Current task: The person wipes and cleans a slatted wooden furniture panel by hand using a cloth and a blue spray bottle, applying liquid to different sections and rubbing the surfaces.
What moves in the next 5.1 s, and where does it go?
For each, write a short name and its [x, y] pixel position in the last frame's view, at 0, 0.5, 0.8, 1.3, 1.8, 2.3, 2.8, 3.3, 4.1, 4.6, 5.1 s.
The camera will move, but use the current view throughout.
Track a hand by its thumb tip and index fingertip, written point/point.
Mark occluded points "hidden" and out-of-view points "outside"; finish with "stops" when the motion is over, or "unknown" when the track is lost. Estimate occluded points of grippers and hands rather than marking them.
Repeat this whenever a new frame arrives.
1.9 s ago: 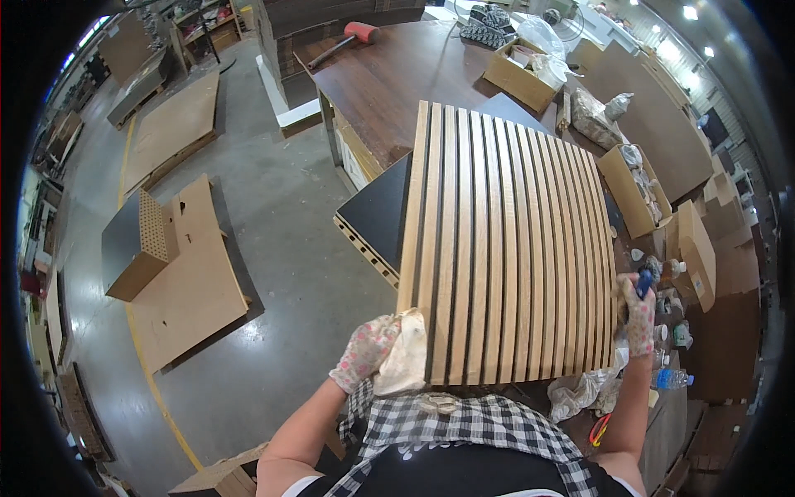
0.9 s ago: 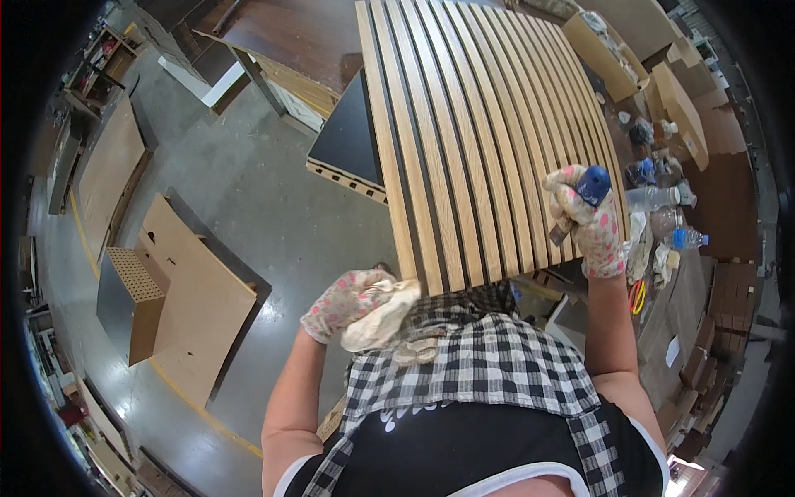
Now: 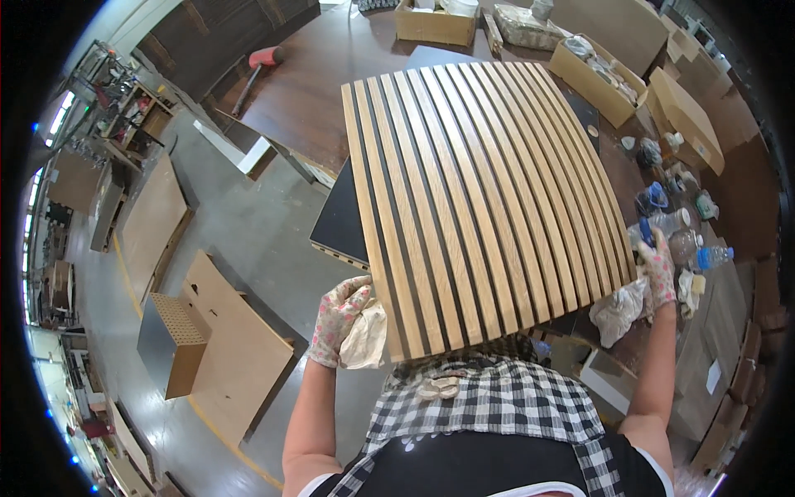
slatted wooden panel: [484, 196] [483, 192] [479, 205] [482, 210] [473, 204] [481, 201] [494, 153] [510, 24] [503, 41] [513, 47] [471, 201]
stained white cloth: [365, 337] [371, 340] [388, 368] [378, 367] [373, 364] [389, 351] [382, 324] [347, 193] [337, 175] [330, 227] [333, 303]
blue-handled chisel: [646, 234] hidden hidden hidden hidden hidden hidden hidden hidden hidden [652, 277]
translucent bottle with white cap: [665, 225] [665, 225] [665, 225] [620, 194] [629, 162] [639, 159] stops
left hand: [365, 289]/[370, 282] [371, 285]/[373, 293] [380, 315]/[383, 328] [366, 313]/[370, 328] [368, 311]/[367, 324] [385, 304]/[375, 305] [353, 264]/[363, 274] [298, 146]/[303, 137] [272, 130]/[287, 115] [278, 155]/[298, 148] [322, 243]/[324, 243]
right hand: [643, 243]/[649, 229] [626, 204]/[630, 196] [620, 162]/[625, 147] [613, 176]/[627, 172] [627, 160]/[648, 155] [606, 171]/[599, 182] [636, 151]/[636, 137] [684, 167]/[674, 158] [697, 166]/[695, 149] [672, 147]/[657, 143] [586, 190]/[577, 199]

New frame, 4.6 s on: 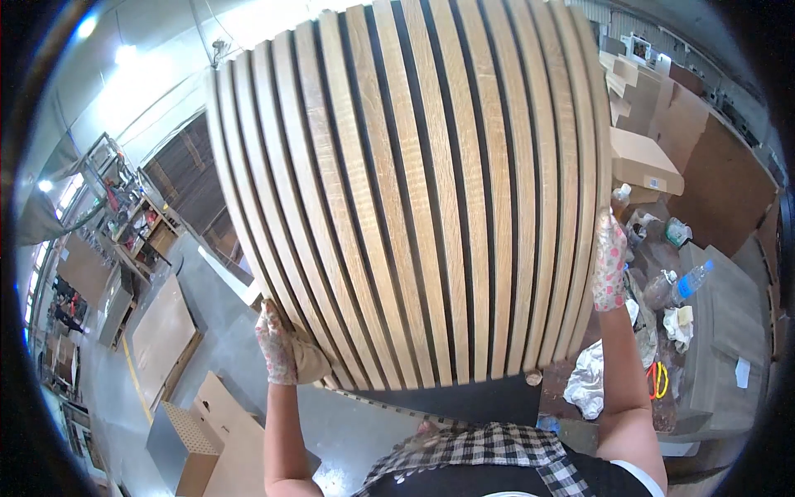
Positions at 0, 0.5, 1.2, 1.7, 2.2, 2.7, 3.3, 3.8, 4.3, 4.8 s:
slatted wooden panel: [422, 193] [429, 325] [438, 320] [445, 317] [438, 324] [428, 324] [427, 311] [429, 322] [424, 303] [400, 190]
stained white cloth: [309, 360] [323, 419] [432, 253] [480, 268] [507, 328] [494, 359] [437, 475] [322, 439] [330, 425] [310, 342]
left hand: [262, 305]/[278, 298] [309, 372]/[311, 371] [413, 249]/[413, 233] [472, 283]/[470, 264] [497, 346]/[514, 325] [485, 371]/[490, 348] [422, 473]/[433, 458] [306, 394]/[323, 405] [309, 385]/[318, 392] [288, 305]/[286, 294]
right hand: [601, 213]/[586, 217] [540, 283]/[535, 294] [540, 284]/[542, 291] [538, 285]/[542, 297] [528, 272]/[530, 281] [527, 261]/[530, 271] [541, 256]/[540, 263] [543, 266]/[539, 269] [558, 252]/[554, 254] [598, 230]/[617, 213]

